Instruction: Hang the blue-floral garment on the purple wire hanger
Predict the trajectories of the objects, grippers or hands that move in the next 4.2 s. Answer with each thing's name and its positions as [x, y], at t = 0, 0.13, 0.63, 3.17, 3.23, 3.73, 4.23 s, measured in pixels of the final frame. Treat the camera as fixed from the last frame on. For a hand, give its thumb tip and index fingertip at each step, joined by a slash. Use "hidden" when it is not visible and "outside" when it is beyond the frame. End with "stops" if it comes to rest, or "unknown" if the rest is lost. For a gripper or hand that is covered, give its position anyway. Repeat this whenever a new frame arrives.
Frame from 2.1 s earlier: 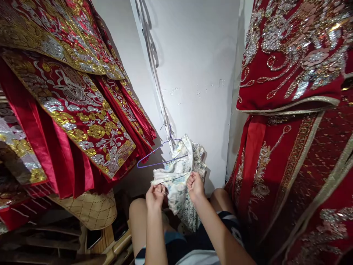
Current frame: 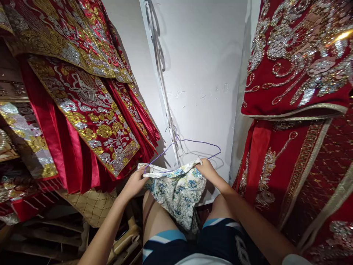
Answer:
blue-floral garment: [176, 191] [179, 191] [175, 194] [146, 202] [150, 194] [165, 187] [174, 183]
purple wire hanger: [181, 152] [184, 151] [181, 154] hidden hidden hidden [175, 147]
left hand: [150, 177]/[152, 174] [151, 178]/[154, 175] [150, 166]/[153, 166] unknown
right hand: [195, 164]/[198, 168] [197, 164]/[199, 168] [192, 169]/[194, 172] [163, 237]/[159, 187] [169, 219]/[165, 184] [182, 193]/[177, 191] [184, 184]/[191, 195]

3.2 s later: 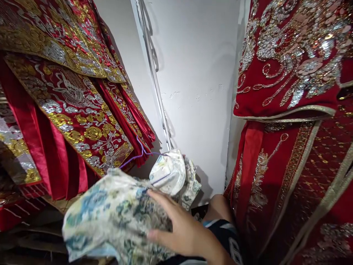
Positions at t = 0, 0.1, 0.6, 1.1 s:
blue-floral garment: [132, 210] [138, 201] [156, 191] [167, 186]
right hand: [149, 248]/[147, 193] [157, 227]/[154, 189] [173, 198]/[168, 196] [177, 188]/[184, 199]

